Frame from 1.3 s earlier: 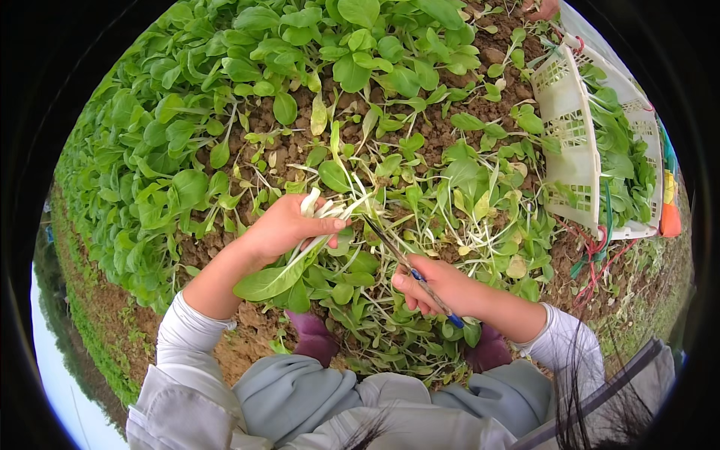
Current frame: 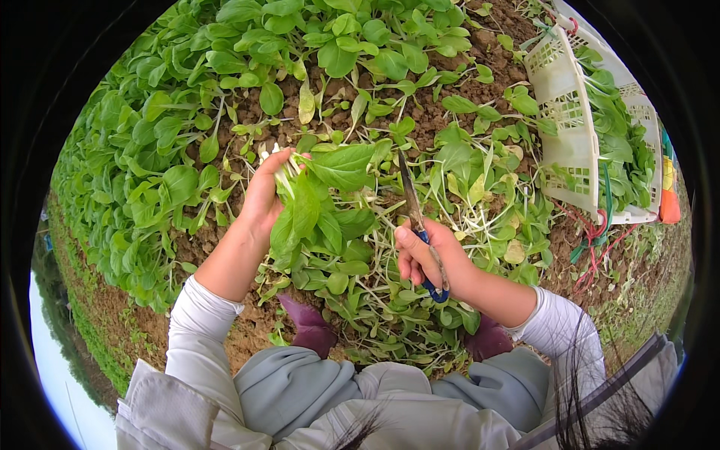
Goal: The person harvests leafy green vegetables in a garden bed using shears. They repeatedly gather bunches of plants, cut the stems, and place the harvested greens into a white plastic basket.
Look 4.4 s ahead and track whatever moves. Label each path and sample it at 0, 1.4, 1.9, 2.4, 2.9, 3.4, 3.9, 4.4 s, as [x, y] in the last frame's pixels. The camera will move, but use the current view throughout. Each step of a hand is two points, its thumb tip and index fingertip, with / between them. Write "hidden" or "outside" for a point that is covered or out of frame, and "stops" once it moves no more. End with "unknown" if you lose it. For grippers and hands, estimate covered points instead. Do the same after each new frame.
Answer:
blue-handled shears: [419, 227] [409, 205] [412, 181] [445, 220] [434, 231] [426, 237] [388, 231] [402, 211]
bunch of leafy greens: [311, 202] [277, 214] [299, 214] [184, 144] [183, 144] [176, 175] [275, 244] [304, 232]
left hand: [287, 151]/[303, 155] [261, 139]/[274, 141] [287, 142]/[286, 151] [215, 127]/[217, 122] [198, 130]/[201, 127] [204, 148]/[198, 143] [309, 211]/[307, 204] [319, 180]/[324, 180]
right hand: [398, 230]/[399, 246] [371, 225]/[388, 215] [373, 191]/[398, 185] [430, 229]/[436, 225] [419, 241]/[424, 235] [403, 249]/[410, 236] [368, 237]/[386, 250] [382, 210]/[390, 236]

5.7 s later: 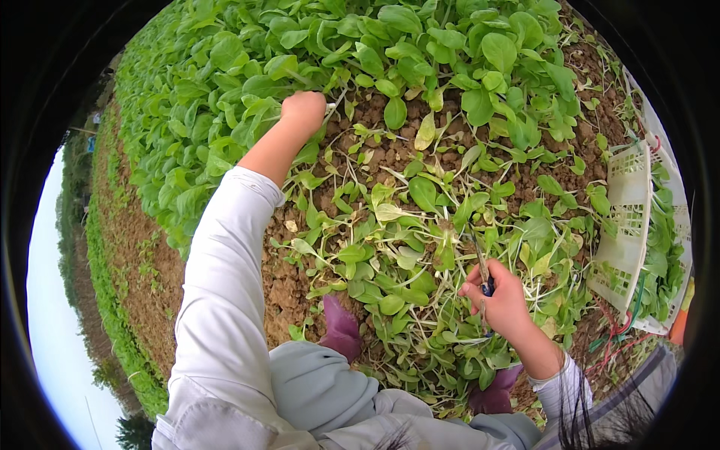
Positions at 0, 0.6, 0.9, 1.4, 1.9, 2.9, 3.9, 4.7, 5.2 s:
blue-handled shears: [485, 279] [485, 288] [483, 283] [496, 261] [518, 252] [511, 248] [484, 265] [503, 210] [672, 231]
bunch of leafy greens: [287, 121] [276, 127] [338, 195] [382, 230] [394, 241] [413, 249] [399, 241] [478, 233] [674, 231]
left hand: [312, 112]/[312, 109] [311, 117]/[310, 107] [385, 147]/[390, 132] [422, 180]/[429, 170] [432, 200]/[435, 189] [442, 194]/[438, 193] [444, 223]/[438, 197] [505, 167]/[512, 182] [445, 151]/[469, 158]
right hand: [465, 287]/[471, 281] [462, 294]/[467, 287] [463, 288]/[462, 283] [486, 256]/[471, 258] [500, 252]/[494, 241] [481, 242]/[501, 249] [465, 266]/[465, 279] [483, 226]/[505, 206] [679, 236]/[682, 224]

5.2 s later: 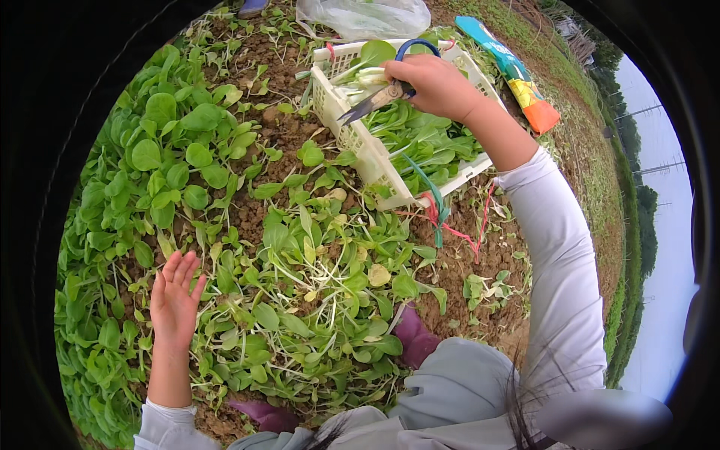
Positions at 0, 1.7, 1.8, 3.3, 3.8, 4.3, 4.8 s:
blue-handled shears: [390, 92] [440, 257] [437, 258] [357, 321] [339, 324] [340, 322] [333, 325]
bunch of leafy greens: [399, 88] [391, 104] [391, 104] [391, 104] hidden hidden hidden
left hand: [156, 272]/[179, 253] [175, 195]/[178, 177] [175, 195]/[178, 178] [251, 306]/[259, 311] [267, 310]/[282, 309] [251, 306]/[262, 310] [270, 314]/[268, 313]
right hand: [405, 86]/[392, 76] [417, 278]/[416, 261] [415, 279]/[414, 262] [344, 332]/[349, 330] [323, 333]/[338, 339] [326, 333]/[338, 339] [320, 338]/[331, 338]

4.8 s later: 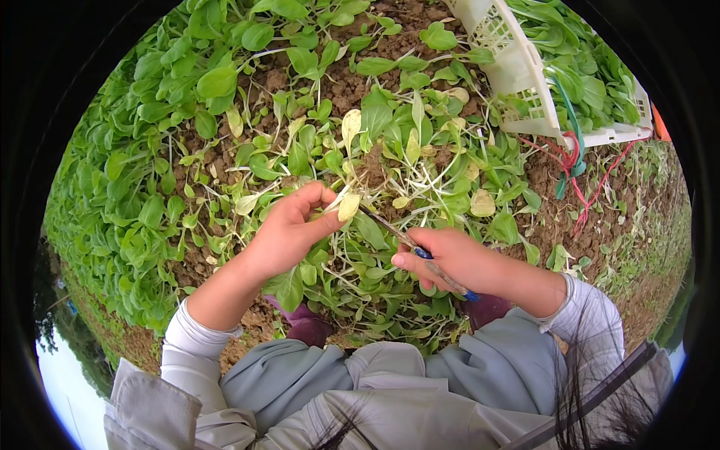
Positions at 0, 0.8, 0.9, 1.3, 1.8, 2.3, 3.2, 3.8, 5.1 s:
blue-handled shears: [416, 250] [424, 230] [438, 203] [380, 205] [460, 121] [353, 166] [358, 171] [394, 168] [432, 155]
bunch of leafy greens: [309, 247] [312, 238] [312, 238] [327, 251] [307, 227] [357, 258] [372, 235] [340, 218] [224, 77]
left hand: [343, 215]/[341, 212] [341, 225]/[334, 207] [341, 227]/[334, 208] [348, 240]/[351, 218] [333, 195]/[341, 181] [359, 223]/[374, 186] [343, 178]/[359, 172] [304, 152]/[324, 159] [253, 59]/[255, 55]
right hand: [396, 261]/[407, 263] [402, 235]/[408, 247] [404, 218]/[411, 216] [367, 225]/[367, 193] [431, 136]/[448, 130] [347, 199]/[359, 171] [359, 198]/[371, 169] [373, 191]/[390, 169] [426, 173]/[443, 155]

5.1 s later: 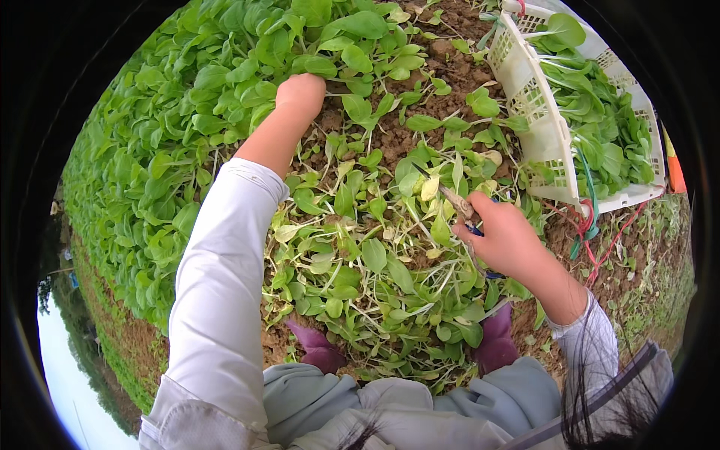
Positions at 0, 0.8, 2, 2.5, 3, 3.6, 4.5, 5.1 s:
blue-handled shears: [466, 214] [448, 237] [455, 229] [460, 237] [463, 239] [439, 255] [462, 246] [470, 254]
bunch of leafy greens: [281, 107] [310, 208] [290, 120] [270, 99] [265, 97] [348, 223] [333, 196] [228, 111]
left hand: [311, 96]/[313, 92] [327, 163]/[344, 152] [332, 122]/[336, 115] [322, 87]/[322, 81] [306, 88]/[307, 85] [374, 194]/[366, 185] [353, 191]/[353, 179] [278, 95]/[277, 90]
right hand: [459, 229]/[475, 215] [428, 249]/[438, 243] [435, 232]/[440, 244] [445, 241]/[448, 247] [446, 244]/[451, 249] [421, 260]/[433, 271] [446, 250]/[454, 265] [454, 261]/[461, 268]

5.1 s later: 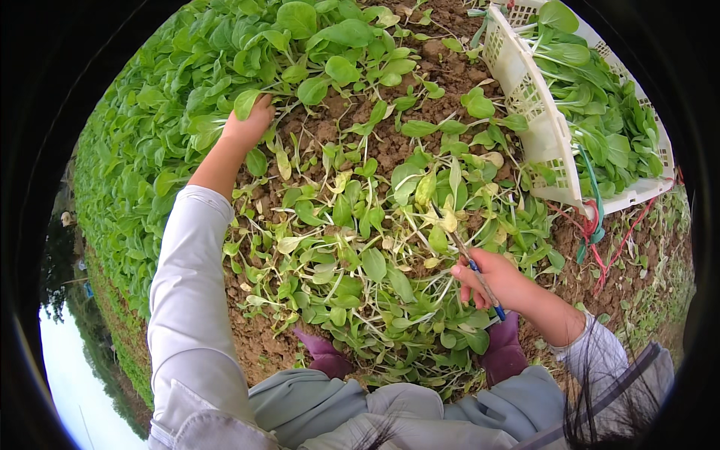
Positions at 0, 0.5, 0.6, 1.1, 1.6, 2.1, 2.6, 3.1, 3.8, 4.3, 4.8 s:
blue-handled shears: [469, 261] [459, 262] [459, 262] [461, 264] [437, 284] [431, 279] [452, 260] [455, 266] [452, 268] [436, 265] [444, 262]
bunch of leafy greens: [223, 128] [246, 115] [245, 117] [219, 130] [266, 234] [345, 269] [281, 173] [330, 129] [322, 177] [337, 272] [348, 254]
left hand: [270, 110]/[269, 104] [280, 102]/[278, 101] [279, 103]/[278, 102] [263, 116]/[264, 110] [297, 210]/[296, 205] [374, 262]/[370, 239] [286, 127]/[289, 134] [307, 96]/[313, 96] [308, 125]/[313, 133] [368, 247]/[379, 230] [370, 208]/[363, 218]
right hand: [452, 270]/[460, 275] [442, 270]/[451, 275] [442, 270]/[451, 275] [444, 271]/[452, 278] [415, 292]/[429, 297] [410, 285]/[423, 293] [436, 265]/[444, 282] [438, 271]/[446, 284] [435, 276]/[442, 283] [415, 270]/[423, 280] [424, 267]/[435, 281]

